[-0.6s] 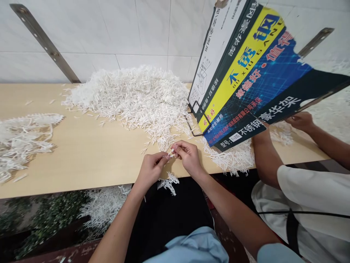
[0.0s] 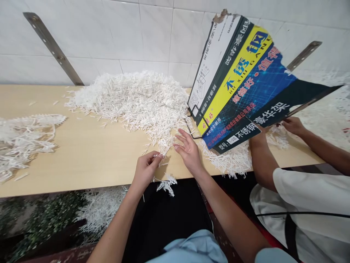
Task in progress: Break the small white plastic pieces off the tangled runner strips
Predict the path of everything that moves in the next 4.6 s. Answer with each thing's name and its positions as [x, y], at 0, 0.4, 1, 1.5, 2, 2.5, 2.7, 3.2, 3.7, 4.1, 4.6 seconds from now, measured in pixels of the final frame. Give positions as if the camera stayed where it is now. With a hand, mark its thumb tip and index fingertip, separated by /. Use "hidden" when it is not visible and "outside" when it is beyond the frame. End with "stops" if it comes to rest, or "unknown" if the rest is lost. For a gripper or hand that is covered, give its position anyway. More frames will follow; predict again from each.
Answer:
white plastic runner strip: [162, 168] [156, 168] [162, 168] [167, 165] [170, 162] [166, 162] [168, 162] [166, 163] [165, 163] [163, 160] [162, 166]
left hand: [163, 154]/[163, 161] [151, 151]/[150, 154] [148, 149]/[146, 149] [156, 161]/[163, 160] [169, 166]/[171, 169] [167, 160]/[168, 161] [172, 163]/[168, 168] [169, 163]/[161, 170] [164, 165]/[160, 171] [166, 159]/[161, 167] [166, 163]/[165, 168]
right hand: [175, 145]/[178, 130] [180, 143]/[176, 144] [173, 162]/[170, 158] [175, 159]/[173, 152] [183, 149]/[174, 145] [171, 159]/[167, 155] [174, 160]/[174, 158] [175, 157]/[173, 155] [172, 154]/[172, 160] [172, 143]/[171, 145] [182, 141]/[179, 150]

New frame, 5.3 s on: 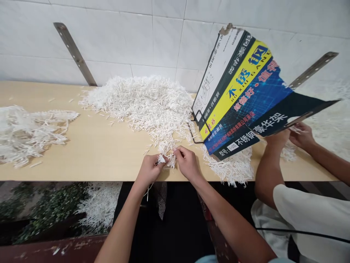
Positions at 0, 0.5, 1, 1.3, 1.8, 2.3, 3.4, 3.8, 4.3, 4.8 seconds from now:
white plastic runner strip: [165, 160] [165, 161] [160, 161] [158, 163] [165, 162] [157, 164] [154, 158] [155, 158] [157, 159] [158, 160]
left hand: [167, 160]/[165, 166] [168, 161]/[164, 168] [166, 159]/[163, 164] [164, 162]/[161, 168] [168, 162]/[166, 167] [163, 162]/[162, 167] [160, 157]/[160, 161] [160, 156]/[159, 162] [162, 157]/[160, 164] [166, 160]/[164, 165]
right hand: [173, 149]/[177, 159] [175, 148]/[175, 156] [168, 156]/[165, 161] [184, 143]/[180, 148] [174, 150]/[174, 158] [188, 143]/[185, 148] unknown

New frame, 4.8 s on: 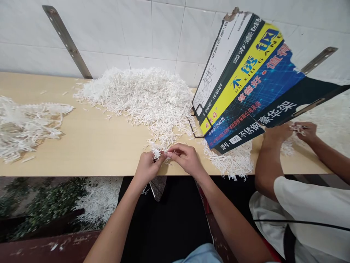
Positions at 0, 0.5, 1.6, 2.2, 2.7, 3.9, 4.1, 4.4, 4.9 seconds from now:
left hand: [167, 153]/[165, 159] [169, 155]/[169, 160] [162, 153]/[161, 156] [168, 154]/[167, 156] [163, 150]/[161, 152] [166, 150]/[163, 160] [166, 150]/[164, 161] [167, 152]/[164, 165] [169, 159]/[163, 167]
right hand: [169, 152]/[168, 152] [172, 151]/[171, 155] [179, 140]/[180, 138] [173, 147]/[175, 156] [177, 142]/[176, 138] [176, 146]/[173, 138] [170, 154]/[167, 150] [167, 154]/[166, 154] [180, 143]/[179, 147]

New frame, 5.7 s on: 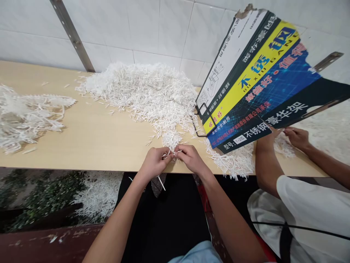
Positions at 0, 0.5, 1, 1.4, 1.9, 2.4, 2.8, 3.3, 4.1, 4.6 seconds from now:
left hand: [174, 154]/[166, 161] [172, 150]/[168, 157] [170, 154]/[169, 158] [172, 149]/[169, 149] [174, 152]/[171, 150] [166, 144]/[168, 149] [177, 158]/[166, 166] [175, 158]/[161, 165] [172, 153]/[166, 165] [172, 154]/[159, 162]
right hand: [175, 153]/[176, 158] [180, 143]/[177, 144] [184, 143]/[185, 147] [175, 151]/[177, 153] [171, 158]/[170, 160] [183, 145]/[182, 149] [181, 147]/[180, 151] [192, 140]/[192, 148] [174, 153]/[174, 153] [192, 141]/[191, 141]

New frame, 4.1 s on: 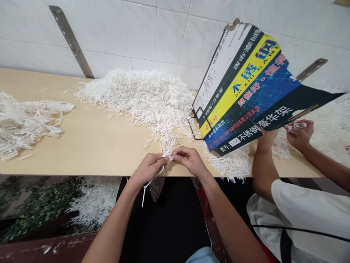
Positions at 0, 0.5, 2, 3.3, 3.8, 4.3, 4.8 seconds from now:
left hand: [170, 157]/[164, 169] [170, 157]/[156, 166] [170, 158]/[158, 167] [171, 158]/[163, 167] [171, 156]/[161, 166] [169, 156]/[161, 168] [169, 157]/[163, 168]
right hand: [172, 156]/[171, 157] [189, 145]/[188, 144] [191, 142]/[187, 147] [182, 146]/[180, 153] [174, 153]/[175, 155] [182, 147]/[180, 140] [177, 154]/[176, 151]

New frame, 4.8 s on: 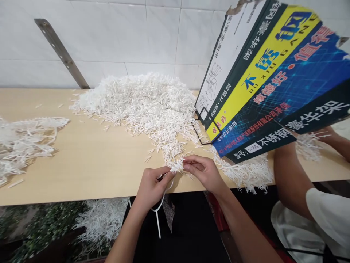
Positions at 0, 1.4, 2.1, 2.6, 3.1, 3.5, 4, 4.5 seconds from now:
left hand: [174, 170]/[169, 184] [174, 168]/[174, 174] [174, 169]/[170, 180] [177, 169]/[176, 176] [174, 168]/[173, 173] [179, 171]/[176, 181] [172, 168]/[170, 178] [179, 170]/[176, 180]
right hand: [184, 165]/[181, 161] [188, 154]/[185, 150] [200, 149]/[196, 148] [183, 160]/[184, 170] [192, 155]/[182, 154] [187, 160]/[185, 169] [191, 154]/[186, 155] [190, 158]/[187, 169]

